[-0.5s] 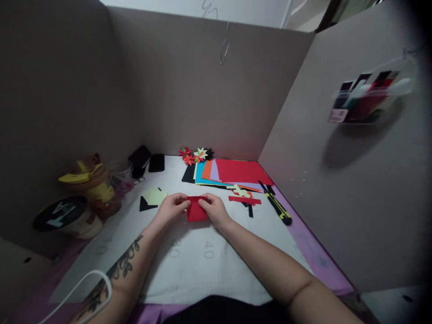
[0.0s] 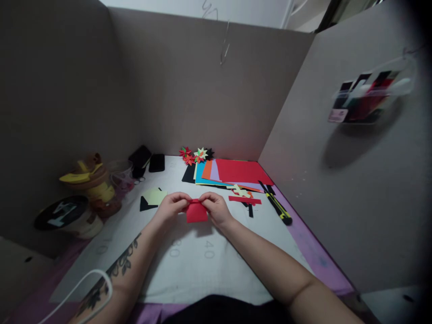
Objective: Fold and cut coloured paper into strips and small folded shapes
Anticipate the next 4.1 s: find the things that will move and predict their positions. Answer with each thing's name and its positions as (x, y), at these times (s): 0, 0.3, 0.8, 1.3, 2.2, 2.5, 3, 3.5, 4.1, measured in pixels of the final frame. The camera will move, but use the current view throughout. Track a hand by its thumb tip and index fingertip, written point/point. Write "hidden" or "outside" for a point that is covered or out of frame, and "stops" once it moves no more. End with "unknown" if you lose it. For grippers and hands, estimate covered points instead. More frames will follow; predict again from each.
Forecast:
yellow and black utility knife: (277, 206) (277, 206) (277, 206) (277, 206) (277, 206) (277, 206) (273, 197) (232, 195) (230, 210)
left hand: (189, 203)/(191, 201) (188, 199)/(190, 200) (193, 205)/(191, 202) (184, 197)/(184, 200) (189, 200)/(189, 203) (188, 196)/(186, 199) (191, 202)/(193, 192) (206, 222)/(205, 205) (188, 209)/(197, 200)
right hand: (202, 203)/(200, 200) (203, 204)/(198, 205) (199, 204)/(198, 208) (202, 204)/(203, 209) (200, 203)/(199, 208) (234, 186)/(232, 189) (275, 203)/(278, 200) (237, 203)/(232, 192) (241, 212)/(229, 204)

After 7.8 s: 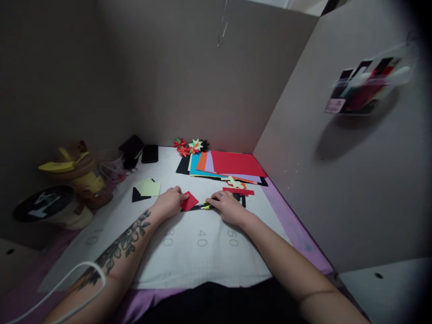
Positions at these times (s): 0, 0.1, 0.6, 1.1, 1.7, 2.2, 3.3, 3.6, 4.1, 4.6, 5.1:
folded red paper: (190, 202) (190, 201) (189, 199) (189, 201) (194, 193) (199, 197) (199, 201) (202, 200) (208, 196) (208, 198) (203, 199)
yellow and black utility knife: (210, 206) (210, 208) (223, 192) (228, 192) (239, 195) stops
left hand: (185, 198)/(187, 201) (185, 198)/(187, 201) (193, 205)/(191, 194) (183, 197)/(180, 193) (186, 188)/(185, 190) (198, 194)/(195, 196) (204, 205)/(201, 201) (201, 198)/(197, 199) (204, 200)/(198, 194) (203, 206)/(202, 194) (196, 199)/(196, 185)
right hand: (218, 206)/(205, 201) (217, 208)/(204, 204) (231, 199)/(220, 190) (232, 196)/(226, 187) (211, 201)/(208, 195) (204, 203)/(207, 205) (203, 206)/(208, 208) (200, 211)/(206, 205) (211, 198)/(210, 196) (212, 195)/(213, 191) (207, 198)/(209, 191)

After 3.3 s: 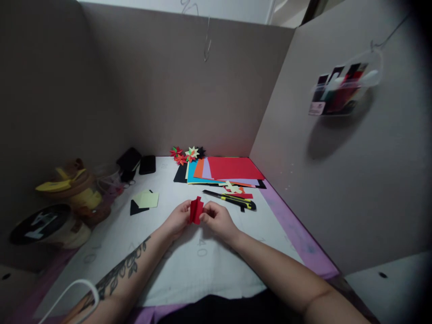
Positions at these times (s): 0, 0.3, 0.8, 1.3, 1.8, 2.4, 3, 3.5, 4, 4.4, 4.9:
folded red paper: (196, 211) (199, 209) (205, 204) (205, 206) (201, 208) (174, 204) (198, 195) (199, 194) (197, 197) (182, 201) (184, 202)
red paper square: hidden hidden hidden hidden hidden (134, 177) (156, 200) stops
yellow and black utility knife: (234, 201) (234, 201) (234, 201) (234, 201) (234, 201) (234, 201) (234, 201) (234, 201) (234, 201) (227, 199) (218, 199)
left hand: (202, 213)/(198, 210) (198, 206)/(195, 208) (201, 209)/(196, 203) (201, 214)/(199, 202) (194, 208)/(192, 193) (134, 185)/(126, 185) (191, 209)/(193, 196) (196, 206)/(190, 199) (197, 206)/(186, 196) (184, 209)/(177, 199) (180, 208)/(182, 207)
right hand: (199, 215)/(206, 217) (197, 221)/(204, 214) (209, 206)/(208, 204) (209, 203)/(210, 198) (204, 206)/(207, 199) (177, 203)/(179, 194) (207, 204)/(205, 200) (206, 202)/(212, 200) (200, 205)/(209, 195) (226, 194)/(227, 188) (218, 201)/(213, 196)

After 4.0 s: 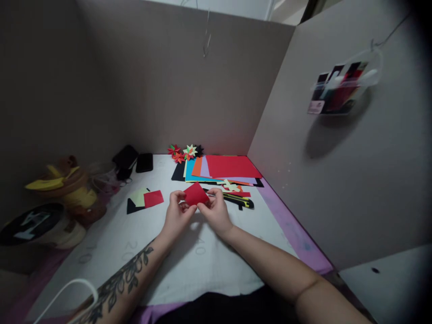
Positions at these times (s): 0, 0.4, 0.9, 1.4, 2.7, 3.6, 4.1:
folded red paper: (196, 195) (180, 200) (182, 201) (184, 203) stops
yellow and black utility knife: (234, 200) (225, 197) (216, 198) (209, 204) (207, 209) (204, 210) (210, 209)
left hand: (195, 205)/(184, 195) (182, 207)/(175, 197) (178, 207)/(180, 206) (181, 208)/(187, 210) (177, 211)/(183, 210) (176, 210)/(183, 209) (181, 212)/(181, 213)
right hand: (198, 204)/(208, 194) (224, 192)/(225, 186) (216, 200)/(211, 194) (210, 205)/(205, 201) (209, 210)/(206, 210) (209, 212)/(204, 212) (215, 209)/(207, 204)

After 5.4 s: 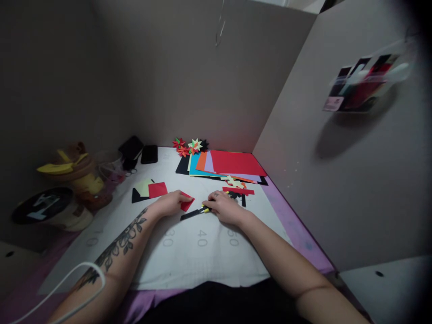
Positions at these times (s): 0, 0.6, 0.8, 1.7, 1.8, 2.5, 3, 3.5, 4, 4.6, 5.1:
folded red paper: hidden (185, 201) (184, 200) (187, 204) (186, 203) (158, 188) (153, 186) stops
yellow and black utility knife: (208, 210) (232, 191) (240, 195) (240, 195) (240, 195) (231, 191) (261, 188) (272, 181) (286, 203) stops
thin red paper strip: hidden hidden hidden (195, 206) (209, 187) (221, 184) hidden hidden hidden hidden hidden
right hand: (212, 210)/(203, 206) (227, 194)/(220, 187) (204, 207)/(197, 198) (204, 201)/(202, 203) (216, 189)/(213, 190) (230, 194)/(227, 188) (259, 195)/(256, 187) (264, 181)/(264, 176) (240, 183)/(236, 176) (234, 187)/(230, 179) (235, 183)/(232, 182)

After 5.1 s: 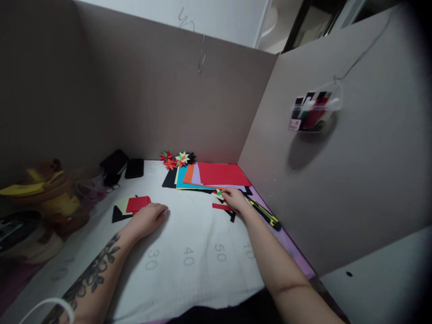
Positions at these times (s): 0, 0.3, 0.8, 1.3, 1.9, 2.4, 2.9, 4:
bunch of coloured paper scraps: (222, 202) (222, 204) (225, 204) (225, 205) (227, 206) (228, 208) hidden (238, 205)
left hand: (165, 214)/(168, 213) (166, 214)/(168, 213) (166, 215)/(169, 214) (166, 215)/(169, 213) (165, 216)/(169, 214) (165, 216)/(169, 215) (195, 224)/(201, 217) (234, 213)/(234, 196)

